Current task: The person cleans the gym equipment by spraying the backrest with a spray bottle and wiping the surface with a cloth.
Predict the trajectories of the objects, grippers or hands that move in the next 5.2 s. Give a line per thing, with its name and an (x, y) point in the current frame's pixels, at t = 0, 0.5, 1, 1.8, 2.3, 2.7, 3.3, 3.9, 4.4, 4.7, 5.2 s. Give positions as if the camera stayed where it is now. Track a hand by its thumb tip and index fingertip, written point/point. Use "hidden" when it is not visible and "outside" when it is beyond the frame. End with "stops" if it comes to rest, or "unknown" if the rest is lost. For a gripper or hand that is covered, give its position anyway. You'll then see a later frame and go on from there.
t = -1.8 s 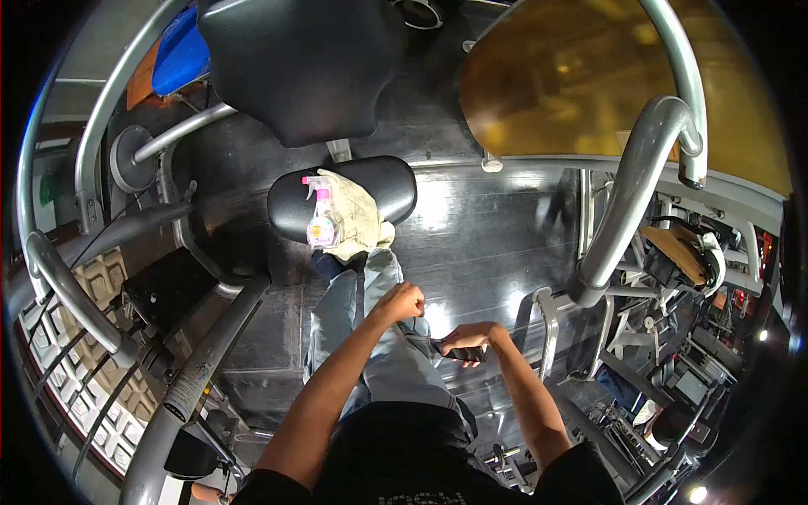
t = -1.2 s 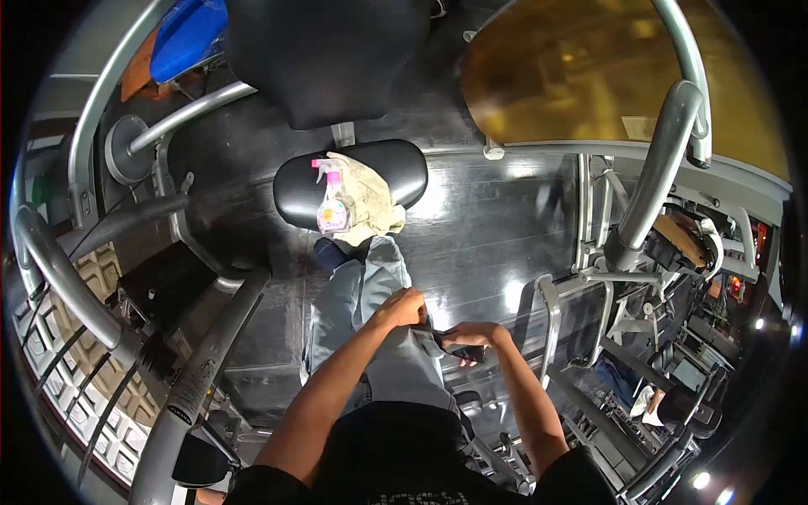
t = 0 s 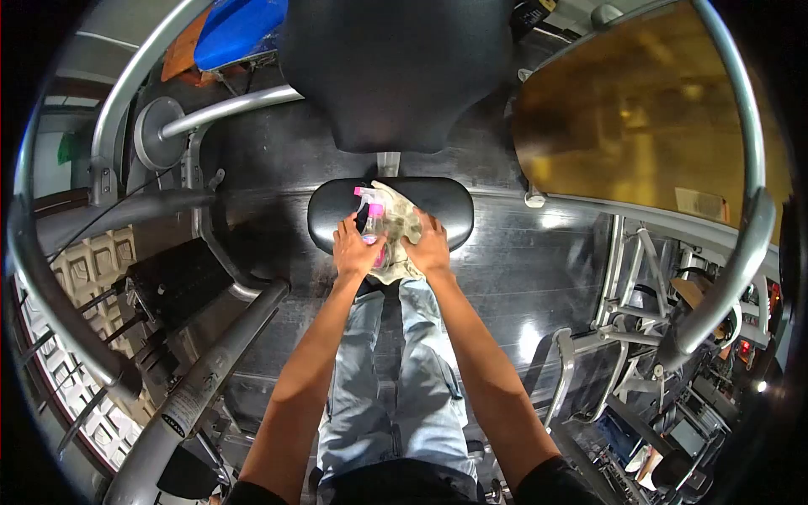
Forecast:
spray bottle with pink nozzle: (374, 225) (372, 219) (358, 265) (248, 87) hidden hidden hidden hidden hidden hidden hidden
cream cleaning cloth: (399, 230) (396, 246) (430, 216) (541, 1) hidden hidden hidden hidden hidden hidden hidden
right hand: (403, 233)/(416, 204) (398, 234)/(404, 221) (467, 201)/(455, 195) unknown

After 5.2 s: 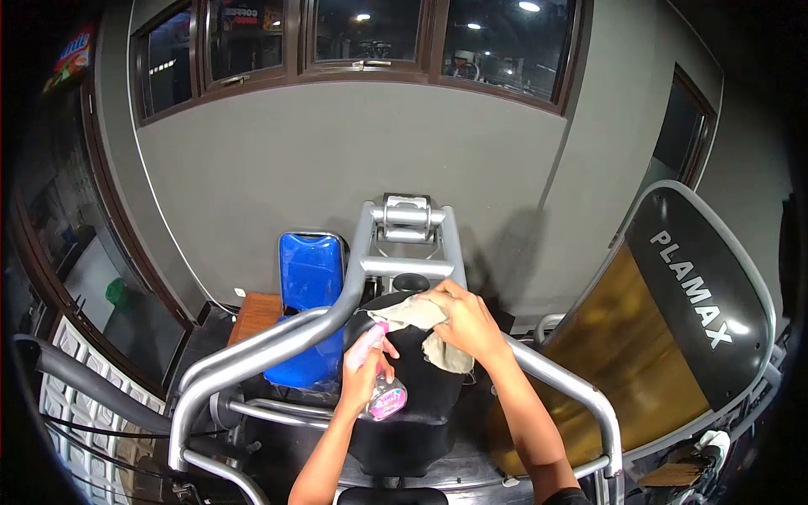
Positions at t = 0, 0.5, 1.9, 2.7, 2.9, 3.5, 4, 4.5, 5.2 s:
spray bottle with pink nozzle: (380, 376) (388, 373) (391, 373) (390, 374) (389, 374) (378, 380) (350, 387) (343, 389) (334, 385)
cream cleaning cloth: (425, 321) (449, 314) (468, 343) (450, 356) (453, 355) (435, 365) (426, 341) (414, 358) (399, 364)
left hand: (379, 339)/(390, 328) (390, 341)/(403, 341) (385, 345)/(399, 347) (382, 345)/(397, 348) (384, 347)/(398, 349) (376, 346)/(391, 351) (353, 352)/(367, 342) (347, 354)/(362, 346) (343, 352)/(361, 344)
right hand: (442, 317)/(426, 295) (457, 308)/(458, 291) (471, 345)/(478, 331) (460, 366)/(463, 347) (465, 359)/(466, 335) (447, 366)/(441, 342) (444, 336)/(440, 313) (409, 361)/(419, 342) (408, 356)/(410, 335)

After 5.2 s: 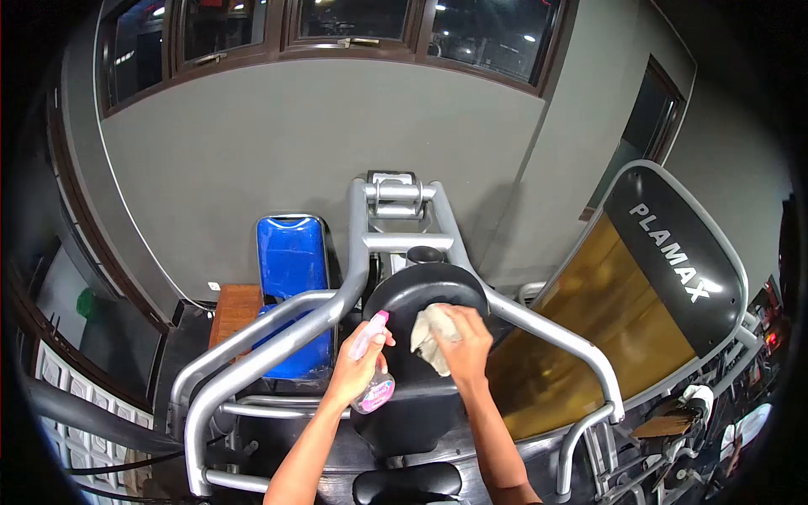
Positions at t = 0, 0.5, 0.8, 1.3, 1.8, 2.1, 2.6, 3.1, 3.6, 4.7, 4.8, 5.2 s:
spray bottle with pink nozzle: (371, 366) (365, 365) (358, 363) (346, 361) (341, 360) (335, 356) (336, 358) (335, 359) (330, 360) (312, 360) (313, 362) (321, 372)
cream cleaning cloth: (432, 335) (420, 323) (453, 312) (437, 297) (406, 303) (438, 289) (407, 321) (396, 318) (410, 308) (401, 306) stops
left hand: (381, 329)/(390, 319) (381, 331)/(387, 330) (367, 320)/(377, 323) (349, 311)/(361, 316) (344, 310)/(359, 315) (340, 308)/(354, 314) (341, 310)/(354, 317) (342, 311)/(355, 316) (340, 310)/(352, 317) (322, 308)/(333, 329) (327, 311)/(335, 336) (337, 320)/(343, 343)
right hand: (438, 326)/(442, 304) (415, 320)/(416, 296) (457, 290)/(466, 271) (422, 276)/(423, 258) (380, 288)/(381, 267) (417, 273)/(422, 250) (403, 324)/(394, 304) (389, 318)/(390, 297) (401, 290)/(406, 272) (376, 294)/(379, 273) (374, 289)/(378, 268) (377, 287)/(379, 262)

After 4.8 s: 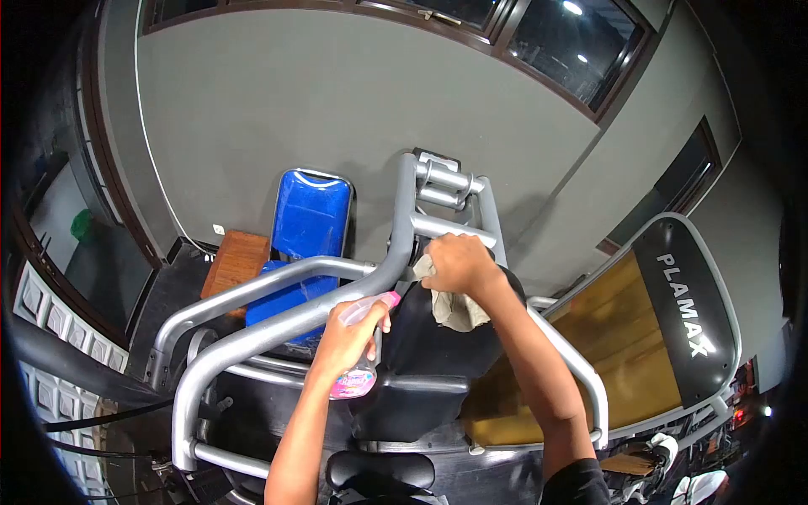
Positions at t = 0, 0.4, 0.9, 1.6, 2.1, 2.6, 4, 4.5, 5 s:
spray bottle with pink nozzle: (357, 348) (360, 359) (330, 358) (329, 358) (340, 364) (357, 368) (410, 391) (419, 396) (427, 400)
cream cleaning cloth: (451, 300) (451, 304) (435, 315) (414, 329) (411, 342) (426, 332) (454, 354) (468, 353) (498, 336)
left hand: (387, 295)/(386, 322) (391, 305)/(389, 331) (360, 305)/(368, 315) (360, 309)/(364, 331) (375, 318)/(374, 343) (386, 328)/(388, 348) (427, 345)/(431, 355) (434, 356)/(435, 361) (443, 358)/(445, 362)
right hand: (426, 277)/(434, 255) (434, 276)/(440, 250) (391, 312)/(392, 313) (397, 320)/(399, 317) (415, 344)/(405, 327) (430, 330)/(434, 309) (453, 349)/(460, 334) (468, 345)/(477, 329) (497, 326)/(510, 311)

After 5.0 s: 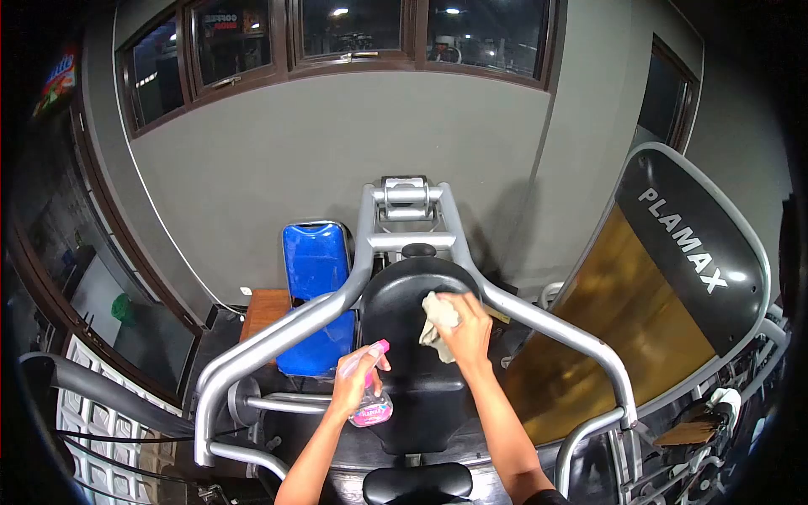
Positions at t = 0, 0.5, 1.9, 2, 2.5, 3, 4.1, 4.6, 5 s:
spray bottle with pink nozzle: (370, 385) (389, 393) (426, 388) (430, 387) (445, 376) (450, 376) (462, 387) (461, 395) (445, 409)
cream cleaning cloth: (438, 322) (454, 320) (470, 324) (471, 315) (479, 337) (477, 323) (482, 362) (485, 367) (471, 355)
left hand: (373, 346)/(387, 352) (390, 355)/(405, 357) (420, 348)/(430, 351) (426, 346)/(433, 348) (449, 351)/(446, 341) (452, 342)/(453, 339) (466, 352)/(464, 359) (462, 362)/(463, 372) (442, 375)/(446, 384)
right hand: (437, 313)/(442, 296) (455, 312)/(461, 295) (467, 314)/(482, 298) (472, 300)/(485, 285) (480, 322)/(485, 317) (480, 299)/(480, 296) (487, 345)/(484, 345) (485, 357)/(491, 348) (468, 348)/(481, 340)

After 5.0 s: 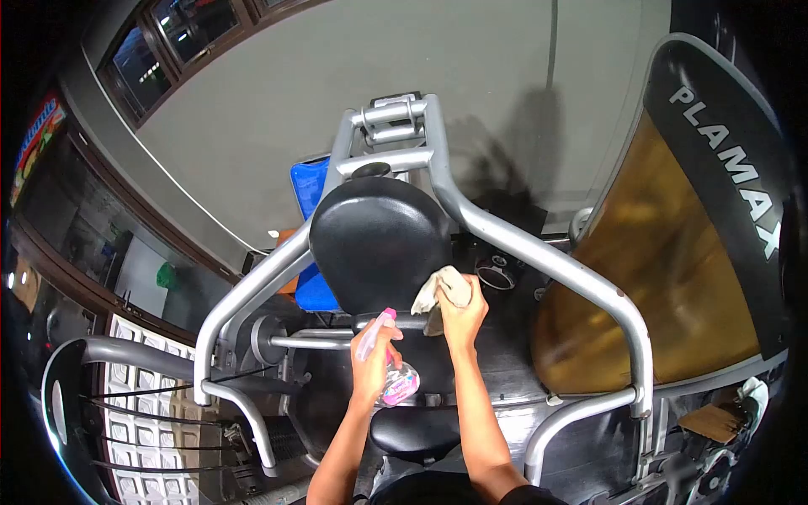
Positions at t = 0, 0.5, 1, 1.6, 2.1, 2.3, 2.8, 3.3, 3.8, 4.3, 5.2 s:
spray bottle with pink nozzle: (389, 360) (382, 355) (359, 360) (338, 358) (323, 352) (317, 349) (308, 351) (306, 349) (304, 347) (301, 343) (286, 335)
cream cleaning cloth: (441, 294) (431, 278) (430, 282) (419, 298) (398, 300) (401, 291) (385, 303) (370, 307) (355, 302) (340, 294) (323, 279)
left hand: (384, 319)/(397, 328) (375, 315)/(388, 326) (359, 321)/(370, 319) (341, 317)/(355, 328) (329, 312)/(342, 322) (320, 310)/(337, 312) (305, 311)/(324, 312) (301, 307)/(321, 307) (299, 305)/(318, 305) (294, 301)/(312, 299) (276, 294)/(293, 297)
right hand: (436, 285)/(453, 276) (426, 273)/(442, 258) (423, 273)/(440, 259) (417, 287)/(427, 271) (397, 294)/(399, 281) (401, 274)/(411, 258) (388, 286)/(397, 273) (374, 297)/(377, 280) (357, 295)/(359, 277) (343, 289)/(340, 270) (329, 269)/(325, 251)

